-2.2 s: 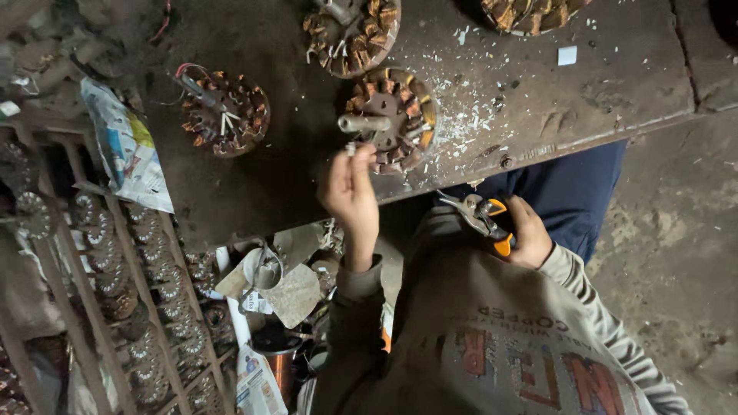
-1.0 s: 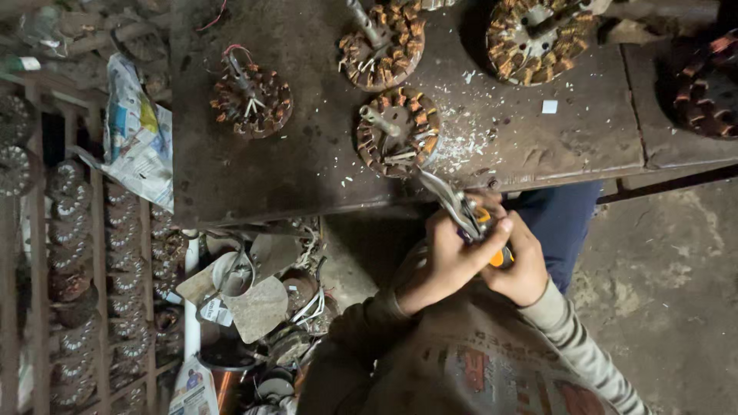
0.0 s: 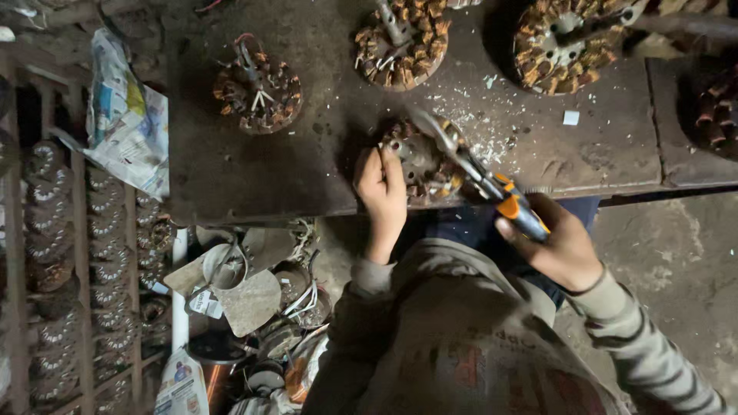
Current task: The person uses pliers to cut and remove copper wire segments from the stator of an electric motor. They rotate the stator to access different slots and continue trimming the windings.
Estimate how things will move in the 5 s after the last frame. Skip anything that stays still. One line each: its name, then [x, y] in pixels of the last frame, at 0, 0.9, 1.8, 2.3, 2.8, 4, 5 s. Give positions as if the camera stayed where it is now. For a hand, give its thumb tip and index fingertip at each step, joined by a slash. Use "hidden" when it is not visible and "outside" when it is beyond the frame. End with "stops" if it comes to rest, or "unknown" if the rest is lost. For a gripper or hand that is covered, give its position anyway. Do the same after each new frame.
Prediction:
orange-and-black cutting pliers: [490, 188] [526, 216] [507, 225] [533, 249] [511, 250] [490, 260] [499, 273]
copper-wound motor stator: [417, 161] [425, 143] [419, 141] [419, 141] [410, 140] [410, 143] [406, 135]
white wire sleeve pieces: hidden [431, 188] [368, 210] [315, 178] stops
left hand: [387, 153]/[390, 164] [428, 187]/[429, 177] [375, 205]/[378, 201] [394, 134]/[373, 107] [393, 135]/[374, 106] [389, 131]/[376, 104] [389, 133]/[365, 111]
right hand: [501, 232]/[514, 208] [556, 259]/[578, 242] [526, 262]/[538, 231] [544, 289]/[555, 285] [532, 286]/[559, 311] [509, 312]/[499, 297] [526, 333]/[522, 319]

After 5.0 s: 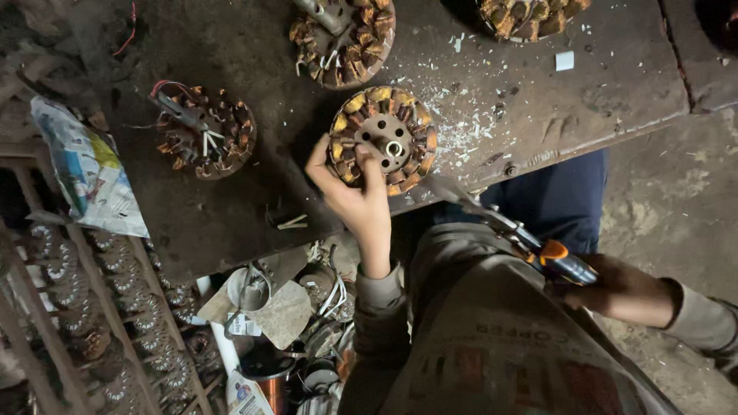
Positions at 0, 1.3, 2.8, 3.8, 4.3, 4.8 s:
orange-and-black cutting pliers: [525, 242] [504, 249] [495, 241] [492, 229] [492, 244] [482, 232]
left hand: [362, 150]/[328, 135] [363, 151]/[335, 125] [362, 157]/[325, 132] [354, 143]/[321, 126] [351, 147]/[317, 137] [345, 152]/[315, 122]
right hand: [566, 302]/[558, 285] [531, 292]/[522, 261] [526, 295]/[512, 275] [521, 284]/[505, 265] [524, 302]/[510, 278] [515, 295]/[504, 283]

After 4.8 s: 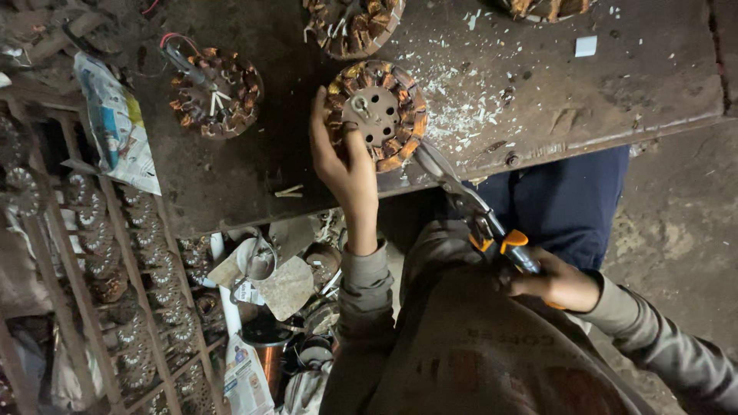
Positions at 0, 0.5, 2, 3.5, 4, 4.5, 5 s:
orange-and-black cutting pliers: [487, 225] [489, 213] [459, 223] [430, 224] [438, 221] [459, 228] [437, 232]
copper-wound motor stator: [375, 115] [372, 115] [359, 119] [366, 115] [370, 114] [348, 110] [360, 106]
left hand: [344, 123]/[317, 89] [348, 121]/[326, 83] [335, 102]/[321, 83] [331, 90]/[318, 72] [343, 91]/[330, 73] [312, 92]/[300, 85] [328, 98]/[306, 66]
right hand: [513, 291]/[504, 279] [523, 266]/[506, 269] [482, 280]/[467, 263] [428, 267]/[425, 251] [435, 267]/[434, 252] [455, 277]/[445, 262] [448, 282]/[443, 277]

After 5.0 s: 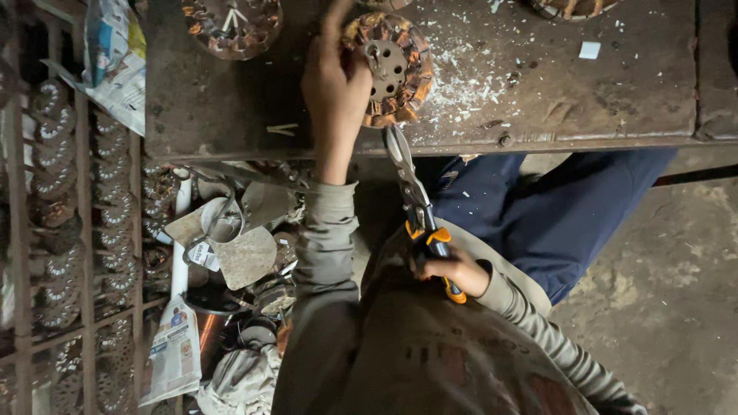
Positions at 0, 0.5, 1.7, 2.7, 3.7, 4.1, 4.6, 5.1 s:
orange-and-black cutting pliers: [422, 219] [434, 208] [448, 212] [407, 214] [399, 212] [401, 210] [404, 207] [407, 202]
copper-wound motor stator: [384, 69] [385, 66] [384, 75] [375, 85] [364, 74] [362, 74] [366, 73] [359, 83]
left hand: [356, 53]/[346, 16] [361, 47]/[354, 14] [367, 58]/[353, 28] [360, 59]/[350, 35] [338, 67]/[323, 26] [350, 39]/[334, 23] [346, 49]/[344, 19] [353, 49]/[344, 20]
right hand: [423, 269]/[418, 264] [448, 262]/[419, 245] [447, 246]/[445, 224] [395, 246]/[396, 216] [393, 247]/[387, 231] [401, 252]/[392, 255] [400, 241]/[389, 249] [405, 236]/[400, 221]

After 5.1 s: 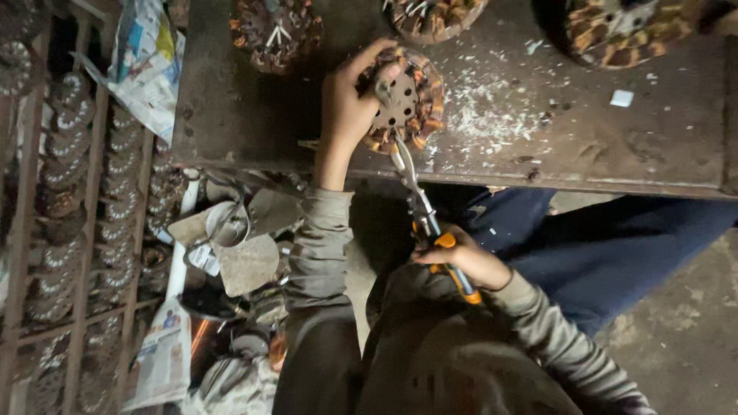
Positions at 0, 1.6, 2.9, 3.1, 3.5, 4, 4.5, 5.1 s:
orange-and-black cutting pliers: [427, 222] [404, 220] [421, 206] [434, 203] [437, 228] [464, 238] [456, 235] [486, 247]
copper-wound motor stator: [398, 99] [394, 110] [403, 86] [410, 91] [404, 90] [403, 105] [403, 105] [413, 104]
left hand: [397, 65]/[393, 36] [374, 53]/[370, 66] [356, 18]/[389, 59] [358, 33]/[397, 61] [342, 45]/[366, 49] [493, 287]/[477, 223] [494, 233]/[478, 222] [412, 109]/[387, 68]
right hand: [421, 257]/[417, 241] [394, 234]/[406, 219] [424, 246]/[402, 234] [437, 245]/[409, 235] [442, 271]/[421, 263] [475, 273]/[478, 233] [483, 271]/[495, 232] [486, 294]/[495, 286]

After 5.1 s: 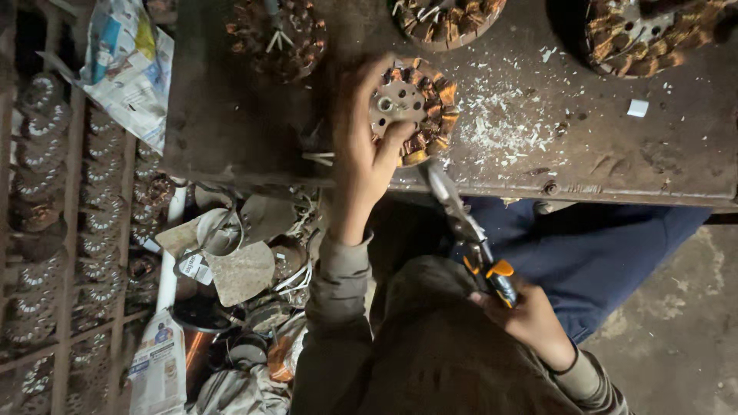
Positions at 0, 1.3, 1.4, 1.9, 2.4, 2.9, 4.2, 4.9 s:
orange-and-black cutting pliers: [479, 251] [485, 246] [475, 250] [488, 241] [454, 247] [467, 257] [430, 245] [483, 271]
copper-wound motor stator: [406, 111] [409, 112] [409, 115] [419, 102] [418, 107] [412, 111] [416, 115] [425, 114]
left hand: [407, 118]/[378, 74] [418, 108]/[417, 114] [418, 108]/[420, 113] [410, 99]/[413, 97] [383, 97]/[396, 104] [387, 110]/[400, 107] [389, 102]/[401, 106] [409, 96]/[412, 79]
right hand: [479, 300]/[487, 290] [496, 306]/[492, 286] [487, 309]/[485, 286] [508, 302]/[494, 281] [467, 277]/[459, 249] [487, 307]/[478, 250] [431, 284]/[438, 258] [490, 324]/[502, 269]

